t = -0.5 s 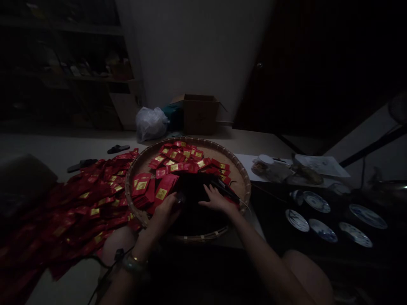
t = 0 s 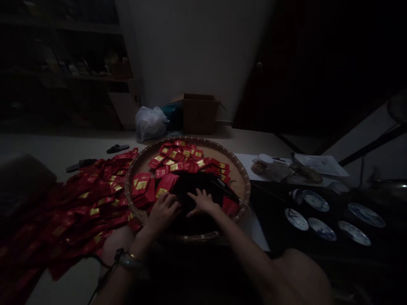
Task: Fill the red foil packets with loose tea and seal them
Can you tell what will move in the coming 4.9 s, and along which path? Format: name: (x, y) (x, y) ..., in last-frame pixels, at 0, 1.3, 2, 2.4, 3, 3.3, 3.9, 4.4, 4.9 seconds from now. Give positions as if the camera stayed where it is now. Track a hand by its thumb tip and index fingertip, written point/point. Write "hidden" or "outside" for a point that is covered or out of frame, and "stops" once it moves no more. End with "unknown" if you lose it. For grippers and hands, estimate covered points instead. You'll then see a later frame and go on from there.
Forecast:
left hand: (179, 207)/(180, 207) (181, 199)/(186, 200) (178, 199)/(180, 200) (179, 199)/(182, 201) (182, 202)/(183, 203) (180, 204)/(183, 205) (179, 205)/(184, 207) (180, 202)/(184, 204) (179, 206)/(182, 210)
right hand: (188, 218)/(188, 193) (184, 188)/(188, 181) (186, 198)/(181, 195) (185, 198)/(179, 195) (190, 212)/(186, 209) (200, 205)/(191, 193) (200, 193)/(194, 190) (191, 202)/(180, 202) (195, 209)/(188, 202)

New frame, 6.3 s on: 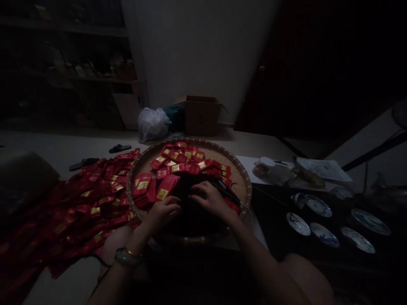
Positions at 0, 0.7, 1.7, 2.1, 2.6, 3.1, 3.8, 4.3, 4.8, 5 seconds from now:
left hand: (178, 209)/(180, 211) (182, 215)/(183, 219) (182, 202)/(184, 204) (182, 202)/(184, 204) (181, 203)/(184, 204) (179, 200)/(183, 196) (189, 196)/(186, 195) (186, 194)/(186, 196) (191, 209)/(187, 190) (189, 206)/(186, 197)
right hand: (192, 196)/(191, 189) (189, 206)/(184, 204) (189, 202)/(191, 199) (189, 203)/(187, 198) (188, 206)/(182, 202) (190, 200)/(187, 193) (187, 190)/(188, 190) (185, 192)/(186, 193) (187, 188)/(188, 187) (191, 190)/(186, 191)

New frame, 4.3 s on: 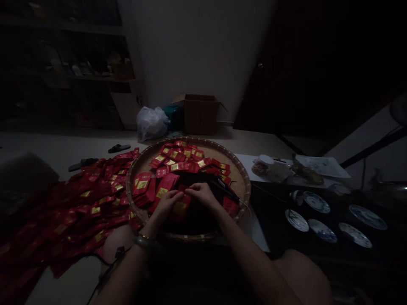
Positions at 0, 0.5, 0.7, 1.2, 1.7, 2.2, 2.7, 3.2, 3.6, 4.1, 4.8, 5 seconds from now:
left hand: (185, 193)/(185, 195) (191, 207)/(186, 188) (188, 204)/(185, 195) (180, 203)/(182, 197) (185, 212)/(182, 203) (187, 213)/(183, 206) (186, 211)/(182, 203) (186, 211)/(182, 204) (177, 207)/(180, 200) (178, 205)/(180, 207) (176, 209)/(179, 211) (175, 208)/(178, 210)
right hand: (185, 191)/(185, 192) (186, 187)/(187, 186) (190, 189)/(185, 190) (184, 214)/(186, 218) (189, 207)/(188, 207) (191, 203)/(187, 205) (195, 195)/(190, 194) (190, 201)/(184, 205) (186, 199)/(179, 201) (185, 188)/(179, 189) (191, 197)/(184, 199) (193, 212)/(187, 201)

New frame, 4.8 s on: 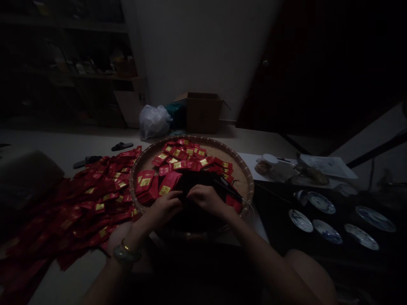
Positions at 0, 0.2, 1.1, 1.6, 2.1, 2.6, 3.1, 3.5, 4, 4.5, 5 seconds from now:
left hand: (179, 206)/(181, 209) (178, 205)/(180, 208) (181, 205)/(188, 203) (180, 201)/(184, 202) (182, 200)/(185, 201) (181, 208)/(187, 208) (184, 191)/(184, 194) (187, 192)/(185, 183) (188, 200)/(188, 192) (185, 193)/(184, 193) (187, 196)/(186, 192)
right hand: (194, 195)/(186, 197) (195, 210)/(190, 199) (185, 199)/(182, 196) (190, 199)/(185, 192) (190, 204)/(186, 200) (199, 197)/(198, 190) (187, 191)/(188, 192) (187, 187)/(187, 185) (184, 184)/(183, 184) (188, 193)/(187, 189) (197, 186)/(199, 175)

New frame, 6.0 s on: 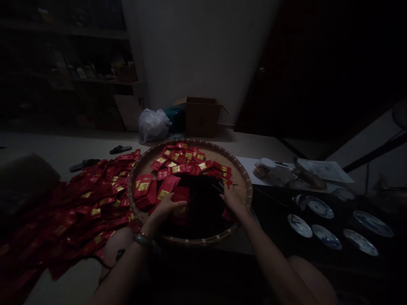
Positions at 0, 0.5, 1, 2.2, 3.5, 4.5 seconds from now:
red foil packet with gold label: (181, 202) (182, 204) (184, 204) (184, 207) (183, 216) hidden
black handheld heat sealer: (223, 191) (204, 195) (197, 194) (196, 195) (221, 206) (221, 206)
left hand: (188, 203)/(185, 199) (189, 205)/(188, 199) (192, 212)/(190, 200) (194, 215)/(192, 204) (183, 197)/(184, 205) (165, 199)/(164, 201)
right hand: (223, 196)/(224, 186) (196, 199)/(194, 187) (191, 197)/(188, 193) (191, 198)/(188, 192) (185, 200)/(185, 203) (170, 196)/(171, 193)

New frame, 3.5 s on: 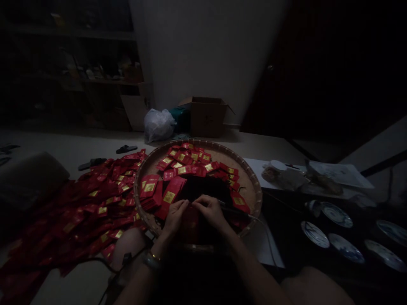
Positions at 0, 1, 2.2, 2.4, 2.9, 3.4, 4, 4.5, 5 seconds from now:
red foil packet with gold label: (172, 191) (174, 189) (191, 206) (192, 206) (195, 201) (205, 205) (202, 207) (197, 207) (191, 208)
left hand: (190, 200)/(191, 208) (171, 201)/(170, 202) (190, 198)/(190, 194) (190, 198)/(190, 195) (188, 201)/(193, 197) (186, 210)/(196, 198) (194, 217)/(200, 203) (192, 216)/(197, 202) (186, 214)/(193, 207)
right hand: (192, 202)/(192, 206) (176, 197)/(177, 194) (199, 193)/(195, 181) (199, 193)/(195, 184) (195, 203)/(197, 205) (201, 211)/(196, 205) (193, 206)/(190, 217) (188, 213)/(186, 224) (214, 191)/(209, 180)

